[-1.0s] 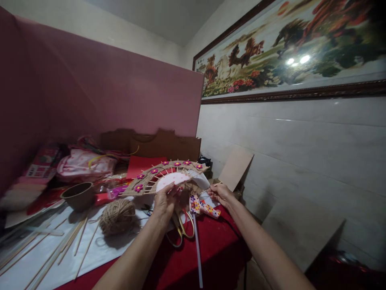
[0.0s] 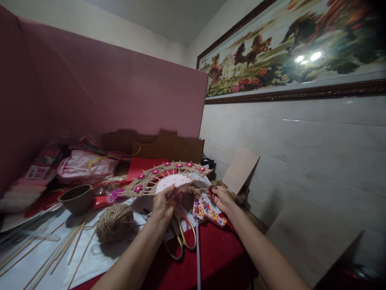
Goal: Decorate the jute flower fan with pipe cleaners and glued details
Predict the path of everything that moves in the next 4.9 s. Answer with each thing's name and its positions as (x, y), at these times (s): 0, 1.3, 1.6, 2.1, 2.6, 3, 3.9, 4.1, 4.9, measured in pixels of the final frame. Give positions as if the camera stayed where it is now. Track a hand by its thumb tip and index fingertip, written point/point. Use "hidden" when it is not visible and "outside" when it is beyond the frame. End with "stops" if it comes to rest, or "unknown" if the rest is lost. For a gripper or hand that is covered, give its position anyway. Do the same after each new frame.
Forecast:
jute fan with pink flowers: (169, 176) (138, 179) (133, 181) (133, 181) (134, 182) (135, 183) (137, 181) (138, 181) (134, 176)
thin wooden skewer: (204, 189) (169, 191) (162, 196) (159, 197) (161, 197) (162, 200) stops
left hand: (175, 188)/(171, 184) (129, 186)/(131, 182) (127, 186)/(128, 183) (126, 185)/(129, 183) (126, 187)/(129, 184) (127, 188)/(127, 187) (128, 189)/(132, 185) (129, 189)/(132, 185) (135, 189)/(134, 185)
right hand: (208, 186)/(211, 187) (167, 190)/(172, 192) (159, 194)/(164, 195) (157, 196)/(161, 197) (158, 197)/(163, 195) stops

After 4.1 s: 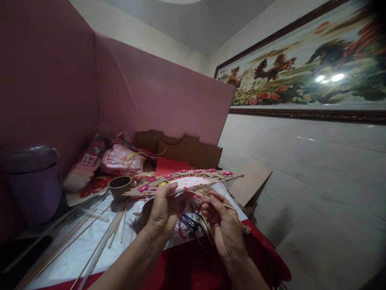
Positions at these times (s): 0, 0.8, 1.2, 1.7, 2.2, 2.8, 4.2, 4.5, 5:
jute fan with pink flowers: (187, 178) (182, 173) (182, 172) (181, 179) (182, 178) (182, 179) (179, 173) (181, 167) (180, 166)
thin wooden skewer: (211, 199) (206, 198) (204, 197) (204, 198) (205, 199) (205, 198) (204, 193) (203, 189) (206, 188)
left hand: (179, 183)/(183, 181) (182, 185)/(182, 180) (180, 186)/(176, 181) (183, 188)/(180, 185) (184, 191)/(178, 184) (184, 193)/(180, 183) (182, 187)/(178, 181) (182, 183)/(176, 175) (181, 182)/(176, 174)
right hand: (211, 197)/(211, 192) (207, 196)/(207, 193) (205, 195)/(204, 193) (206, 195)/(205, 195) (206, 194)/(204, 194) (206, 192)/(206, 191) (211, 186)/(211, 192) (211, 182)/(211, 187) (214, 180)/(216, 189)

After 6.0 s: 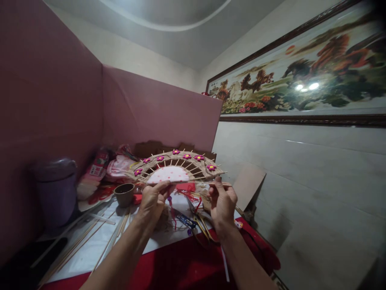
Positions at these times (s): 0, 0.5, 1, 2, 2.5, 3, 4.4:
jute fan with pink flowers: (171, 167) (180, 169) (180, 173) (183, 176) (182, 177) (182, 178) (184, 172)
left hand: (170, 181)/(164, 174) (178, 182)/(173, 173) (175, 184)/(173, 179) (183, 187)/(177, 179) (185, 189)/(176, 184) (184, 188)/(176, 182) (179, 185)/(177, 179)
right hand: (220, 176)/(219, 184) (200, 181)/(200, 188) (198, 184)/(199, 188) (201, 185)/(201, 192) (199, 186)/(198, 194) unknown

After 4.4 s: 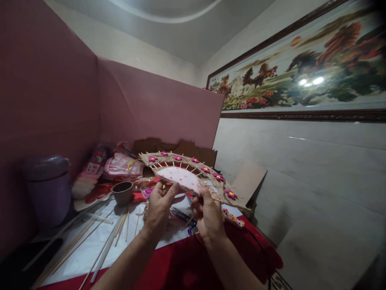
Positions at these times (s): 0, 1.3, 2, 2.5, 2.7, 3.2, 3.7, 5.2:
jute fan with pink flowers: (183, 170) (187, 163) (186, 163) (185, 160) (186, 160) (181, 149) (183, 139) (176, 135)
left hand: (178, 184)/(176, 178) (181, 187)/(184, 189) (179, 187)/(180, 191) (178, 189)/(182, 191) (176, 184)/(179, 179) (169, 169)/(170, 163) (173, 157)/(175, 152) (168, 153)/(167, 141)
right hand: (202, 181)/(201, 188) (203, 179)/(205, 180) (200, 186)/(201, 183) (201, 184)/(203, 181) (205, 180)/(208, 180) (205, 175)/(198, 182) (187, 174)/(185, 174) (182, 163)/(179, 170)

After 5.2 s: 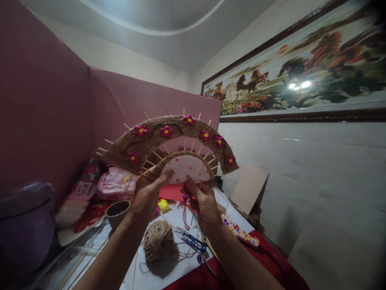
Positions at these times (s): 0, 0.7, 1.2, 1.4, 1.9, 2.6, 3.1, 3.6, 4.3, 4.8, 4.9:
jute fan with pink flowers: (180, 148) (179, 149) (171, 145) (169, 144) (161, 140) (157, 139) (167, 142) (170, 149) (170, 149) (169, 148) (167, 147)
left hand: (173, 171)/(170, 155) (172, 170)/(169, 159) (163, 165)/(163, 158) (160, 165)/(161, 158) (154, 162)/(154, 157) (151, 159)/(151, 152) (157, 162)/(158, 158) (160, 167)/(160, 162) (161, 167)/(160, 162) (158, 167)/(157, 162) (157, 166)/(156, 161)
right hand: (189, 180)/(185, 187) (189, 180)/(186, 186) (182, 191)/(179, 191) (175, 198)/(176, 191) (167, 217)/(169, 208) (184, 208)/(183, 204) (178, 195)/(170, 188) (179, 195)/(173, 188) (183, 192)/(174, 189) (185, 193)/(176, 192) (185, 198)/(175, 197)

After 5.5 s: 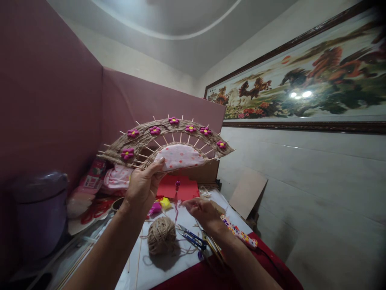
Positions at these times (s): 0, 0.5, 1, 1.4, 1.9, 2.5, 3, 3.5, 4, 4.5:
jute fan with pink flowers: (173, 143) (173, 142) (175, 142) (174, 142) (177, 142) (181, 140) (176, 137) (190, 136) (201, 137) (200, 137)
thin wooden skewer: hidden hidden hidden hidden hidden (187, 199) (183, 190) (191, 186) (198, 182) (197, 183)
left hand: (166, 161)/(163, 155) (166, 161)/(164, 156) (166, 160)/(165, 157) (167, 160)/(166, 156) (165, 160)/(166, 154) (164, 158)/(168, 153) (155, 151)/(170, 151) (168, 160)/(188, 169) (185, 174)/(194, 179) (194, 184)/(194, 185)
right hand: (185, 204)/(183, 209) (188, 199)/(183, 200) (187, 194)/(179, 194) (185, 198)/(180, 193) (206, 176)/(196, 176) (195, 166)/(197, 176) (190, 159)/(192, 167) (202, 154)/(202, 161) (211, 154)/(210, 158) (209, 154)/(209, 159)

